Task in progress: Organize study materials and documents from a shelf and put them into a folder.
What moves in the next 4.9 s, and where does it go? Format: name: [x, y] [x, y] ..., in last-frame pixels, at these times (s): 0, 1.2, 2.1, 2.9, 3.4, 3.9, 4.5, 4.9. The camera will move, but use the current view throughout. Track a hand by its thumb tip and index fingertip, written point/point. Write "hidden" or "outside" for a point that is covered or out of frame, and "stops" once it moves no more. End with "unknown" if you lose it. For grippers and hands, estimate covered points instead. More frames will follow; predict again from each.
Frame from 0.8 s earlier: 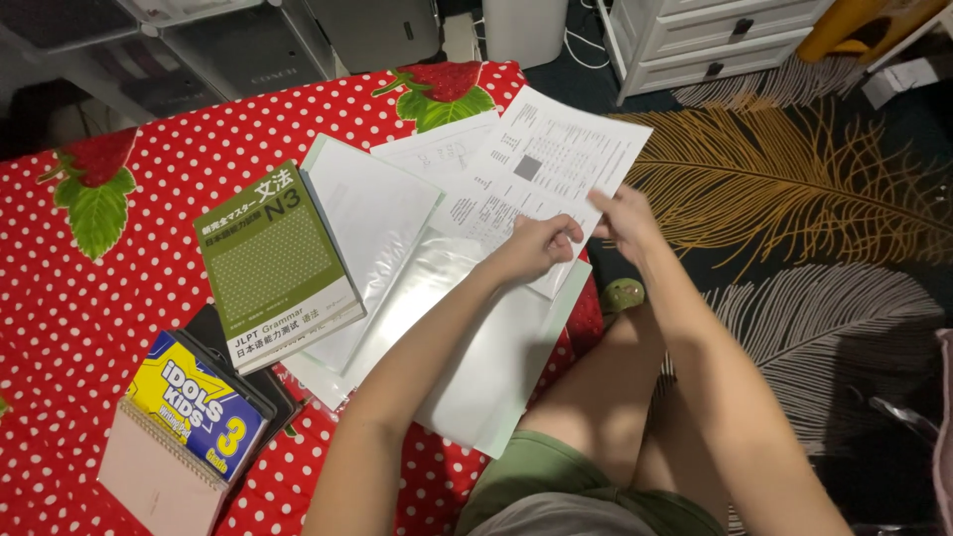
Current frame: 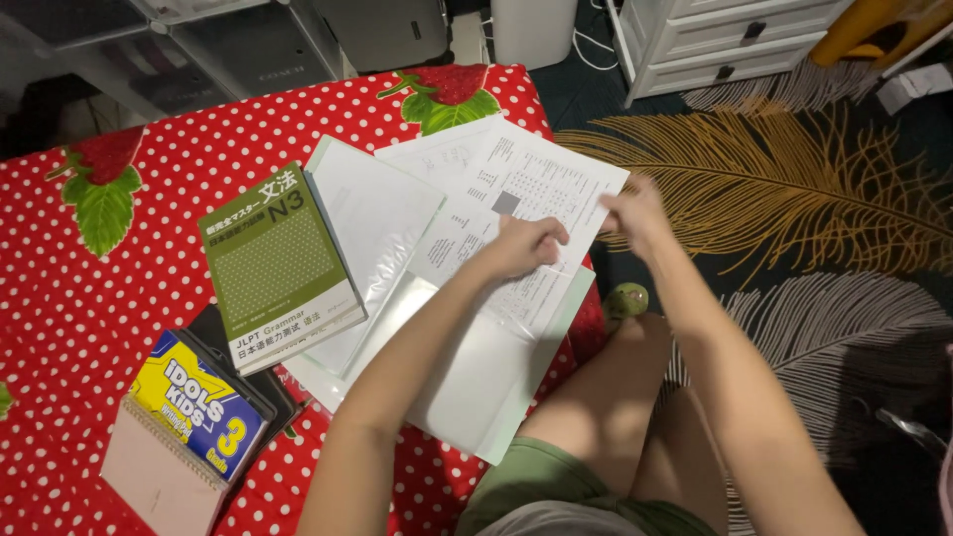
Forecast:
mint green display folder: [432, 305] [438, 302] [438, 276] [462, 229] [547, 212] [559, 199] [585, 242] [535, 254]
printed sheet with dark square: [518, 220] [501, 338] [484, 313] [519, 244] [623, 225] [630, 218] hidden hidden
left hand: [554, 255]/[562, 244] [532, 244]/[529, 246] [493, 221]/[485, 189] [436, 207]/[415, 179] [439, 189]/[386, 168] [482, 144]/[470, 109] [574, 278]/[561, 232] [496, 278]/[432, 246]
right hand: [595, 202]/[595, 189] [549, 251]/[544, 244] [582, 270]/[596, 264] [575, 244]/[589, 224] [696, 216]/[705, 208] [699, 211]/[700, 200] [662, 228]/[644, 226] [579, 249]/[593, 212]

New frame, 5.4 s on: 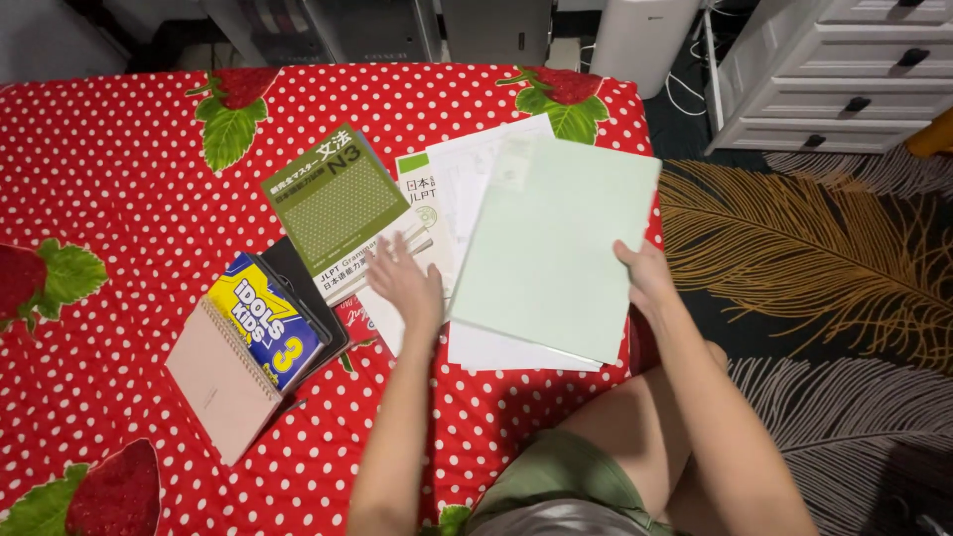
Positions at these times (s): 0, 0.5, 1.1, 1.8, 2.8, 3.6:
mint green display folder: [557, 246] [549, 245] [614, 230] [428, 223] [400, 229] [397, 222]
olive green N3 grammar book: [345, 213] [363, 210] [394, 221] [332, 176] [322, 168] [322, 168]
stack of loose white papers: [469, 186] [469, 186] [469, 186] [469, 186] [516, 269] outside
left hand: [423, 267]/[397, 233] [420, 210]/[400, 189] [465, 263]/[454, 244] [347, 255]/[336, 235] [477, 280]/[431, 228] [624, 150]/[617, 118]
right hand: [613, 241]/[610, 227] [601, 257]/[609, 239] [671, 234]/[675, 218] [505, 216]/[503, 200] [540, 260]/[543, 258] [716, 217]/[718, 211]

